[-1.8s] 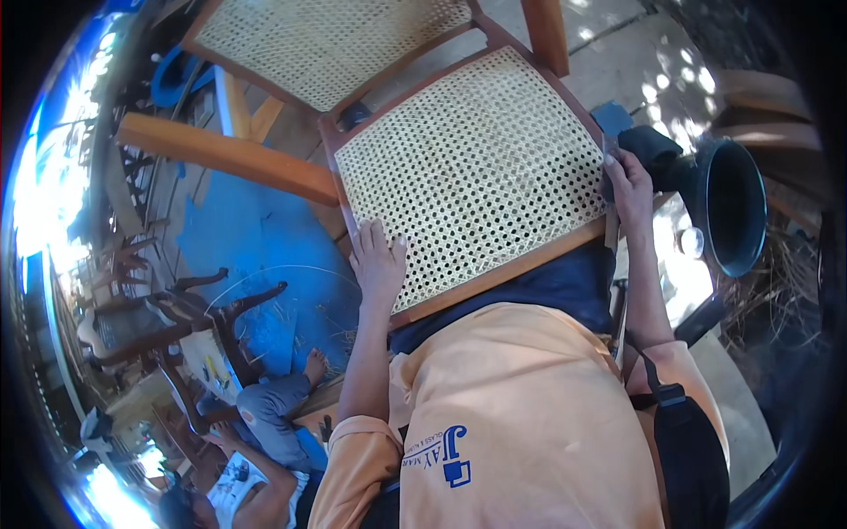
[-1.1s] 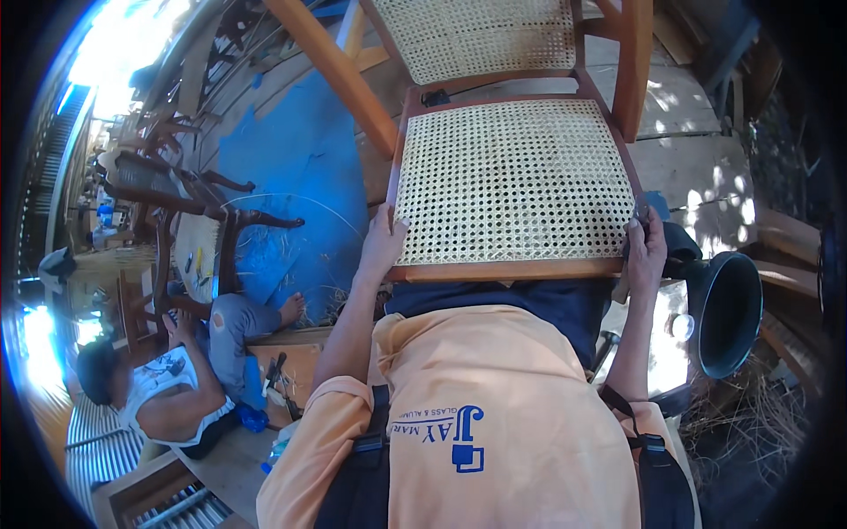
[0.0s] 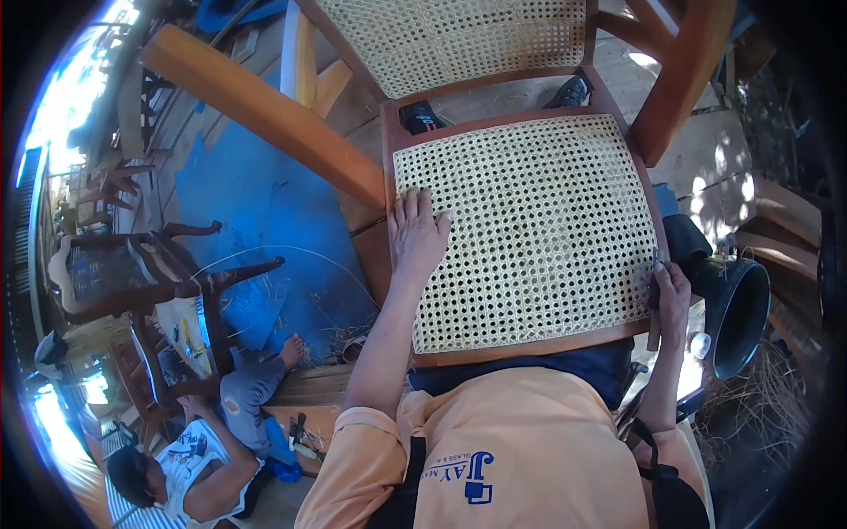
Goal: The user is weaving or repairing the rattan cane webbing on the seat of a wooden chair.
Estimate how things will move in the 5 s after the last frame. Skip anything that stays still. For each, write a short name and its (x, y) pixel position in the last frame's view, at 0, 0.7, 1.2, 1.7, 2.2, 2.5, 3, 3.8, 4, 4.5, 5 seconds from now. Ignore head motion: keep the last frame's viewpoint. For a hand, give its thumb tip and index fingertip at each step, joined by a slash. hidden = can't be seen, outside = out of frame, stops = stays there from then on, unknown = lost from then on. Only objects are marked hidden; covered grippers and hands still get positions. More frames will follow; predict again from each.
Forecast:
utility knife with black grip: (655, 291) (657, 288) (562, 178) (481, 176) (478, 173) (479, 171) (477, 170) (490, 163) (476, 165) (467, 179) (457, 175)
left hand: (444, 215)/(424, 191) (439, 209)/(419, 190) (403, 197)/(397, 218) (412, 195)/(406, 214) stops
right hand: (659, 262)/(654, 267) (658, 260)/(653, 257) (554, 179)/(554, 162) (470, 180)/(483, 175) (501, 197)/(480, 170) (501, 206)/(482, 171) (495, 190)/(477, 168) (482, 166)/(487, 160) (475, 175)/(479, 159) (465, 183)/(465, 163) (454, 186)/(452, 168)

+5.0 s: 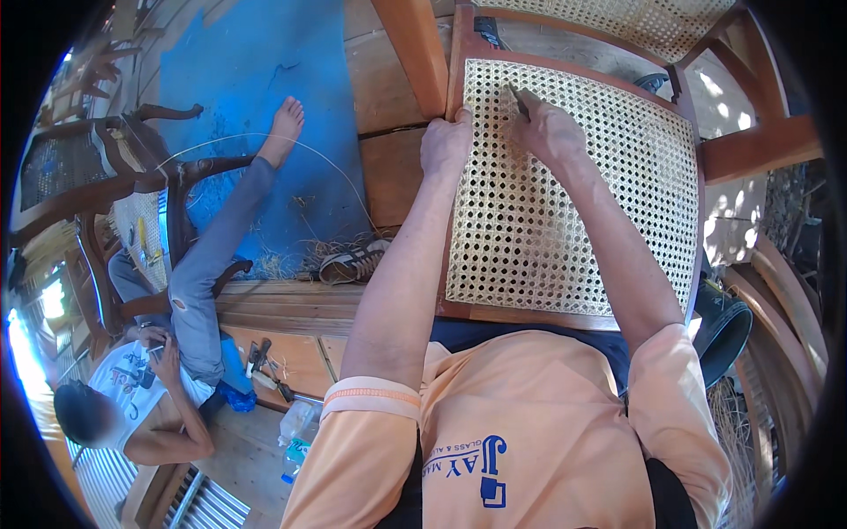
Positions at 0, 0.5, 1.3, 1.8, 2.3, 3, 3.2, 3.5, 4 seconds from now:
utility knife with black grip: (523, 108) (512, 110) (566, 136) (585, 127) (577, 123) (626, 148) (627, 147) (626, 148) (620, 145)
left hand: (464, 107)/(444, 129) (465, 106)/(443, 129) (455, 107)/(441, 126) (452, 104)/(436, 125) (452, 102)/(436, 127) (458, 100)/(440, 126) (460, 117)/(430, 125) (505, 165)/(478, 128) (514, 116)/(487, 78)
right hand: (517, 118)/(517, 99) (509, 123)/(513, 100) (564, 147)/(566, 139) (586, 136)/(589, 126) (592, 128)/(577, 119) (623, 144)/(616, 148) (625, 142)/(618, 147) (625, 144)/(616, 147) (620, 149)/(614, 144)

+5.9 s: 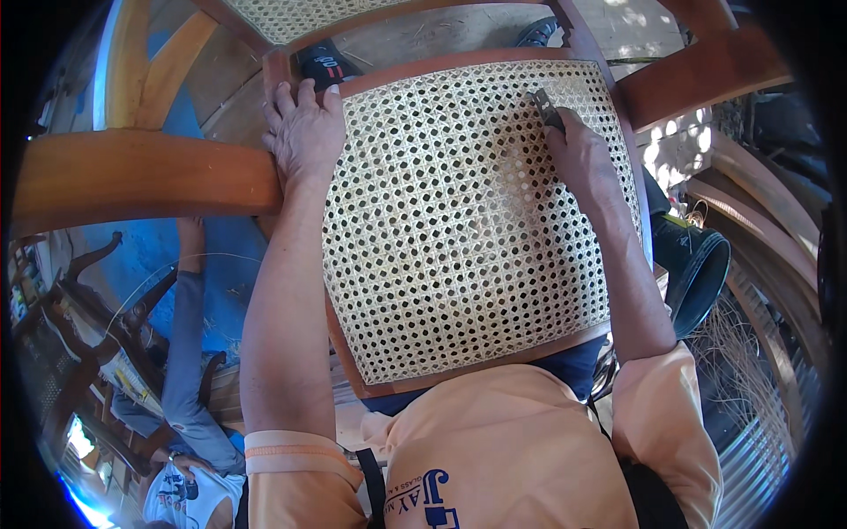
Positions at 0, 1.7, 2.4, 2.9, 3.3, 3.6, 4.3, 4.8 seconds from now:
utility knife with black grip: (552, 119) (536, 123) (539, 120) (545, 121) (531, 121) (524, 124) (511, 123) (503, 124)
right hand: (552, 130)/(556, 114) (538, 133)/(540, 116) (540, 133)/(542, 119) (540, 132)/(545, 122) (527, 132)/(534, 123) (526, 138)/(532, 130) (511, 135)/(515, 130) (502, 135)/(509, 125)

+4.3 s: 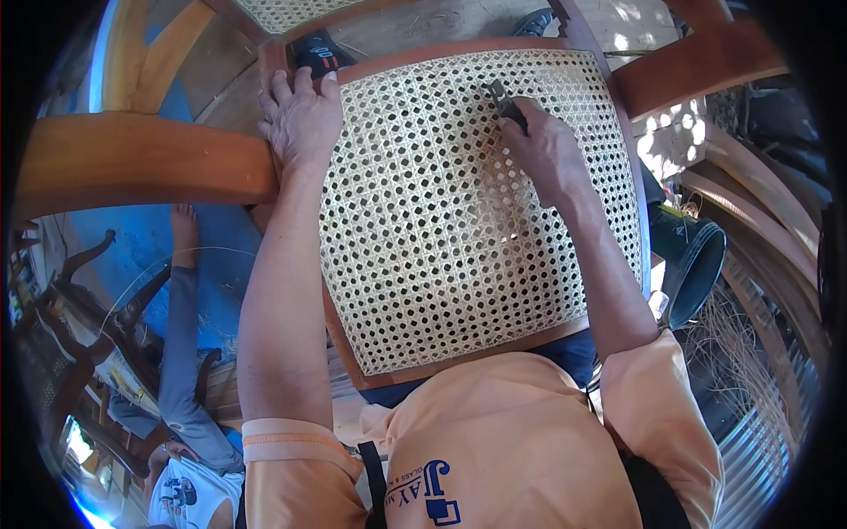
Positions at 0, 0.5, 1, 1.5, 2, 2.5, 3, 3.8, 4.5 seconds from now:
utility knife with black grip: (511, 112) (503, 114) (593, 117) (578, 103) (574, 106) (565, 104) (573, 106) (634, 221) (617, 232)
right hand: (512, 123)/(515, 119) (502, 124)/(509, 114) (586, 118)/(592, 106) (578, 112)/(583, 103) (578, 114)/(583, 103) (567, 112)/(573, 102) (570, 116)/(578, 107) (636, 222)/(637, 211) (616, 231)/(615, 221)

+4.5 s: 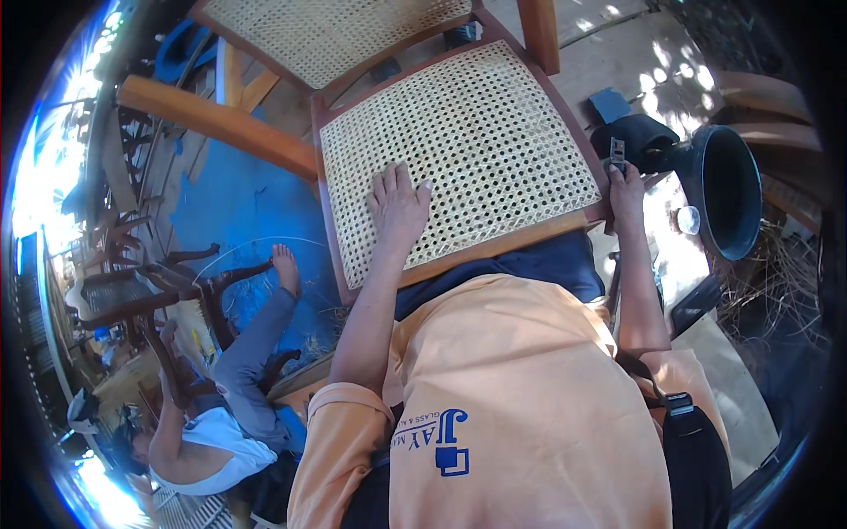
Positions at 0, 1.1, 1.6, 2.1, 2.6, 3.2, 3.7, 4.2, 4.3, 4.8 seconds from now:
wooden chair with cane webbing: (443, 135) (438, 154) (446, 175) (446, 175) (446, 171) stops
utility knife with black grip: (617, 168) (584, 150) (521, 167) (523, 167) (525, 165) (524, 166) (523, 167) (513, 167) (508, 172) (525, 156)
left hand: (424, 183)/(400, 163) (354, 215)/(334, 200) (335, 205)/(321, 202) (335, 203)/(315, 202) (336, 204)/(319, 201) stops
right hand: (611, 165)/(613, 160) (583, 156)/(587, 137) (518, 176)/(518, 154) (521, 176)/(519, 155) (519, 177)/(522, 157) (521, 177)/(522, 159) (518, 177)/(520, 162) (511, 176)/(513, 162) (508, 176)/(509, 163) (513, 163)/(522, 161)

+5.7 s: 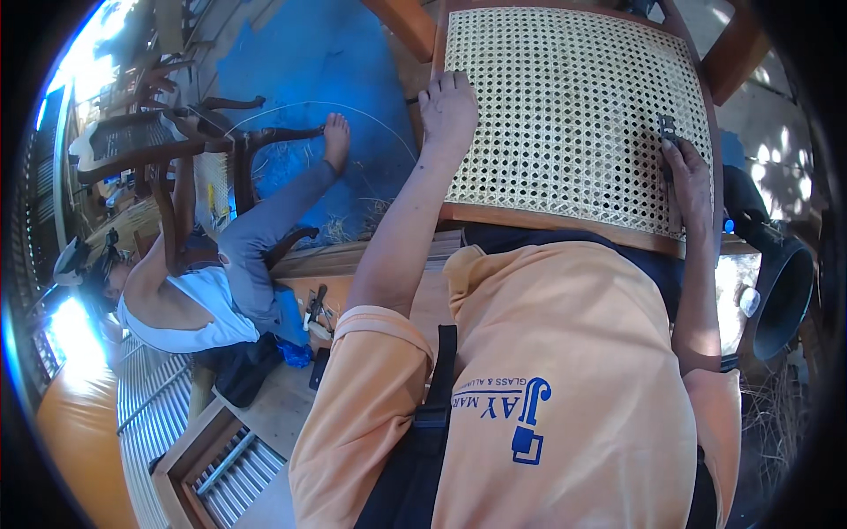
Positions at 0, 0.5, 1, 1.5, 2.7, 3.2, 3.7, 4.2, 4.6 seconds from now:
wooden chair with cane webbing: (572, 86) (576, 79) (592, 84) (590, 88) (589, 88) (590, 88) (586, 85) stops
utility knife with black grip: (671, 145) (660, 151) (628, 160) (615, 179) (630, 162) (634, 164) (612, 183) (616, 175) (614, 183)
left hand: (468, 91)/(459, 79) (582, 120)/(568, 84) (614, 141)/(597, 99) (613, 133)/(590, 95) (597, 126)/(589, 89) (609, 114)/(583, 85) (601, 104)/(580, 79) (585, 108)/(578, 93) (580, 116)/(578, 85)
right hand: (665, 142)/(660, 145) (660, 152)/(654, 142) (620, 169)/(626, 149) (610, 189)/(613, 166) (619, 176)/(626, 160) (624, 176)/(628, 160) (606, 192)/(611, 171) (609, 186)/(614, 168) (603, 196)/(608, 177)

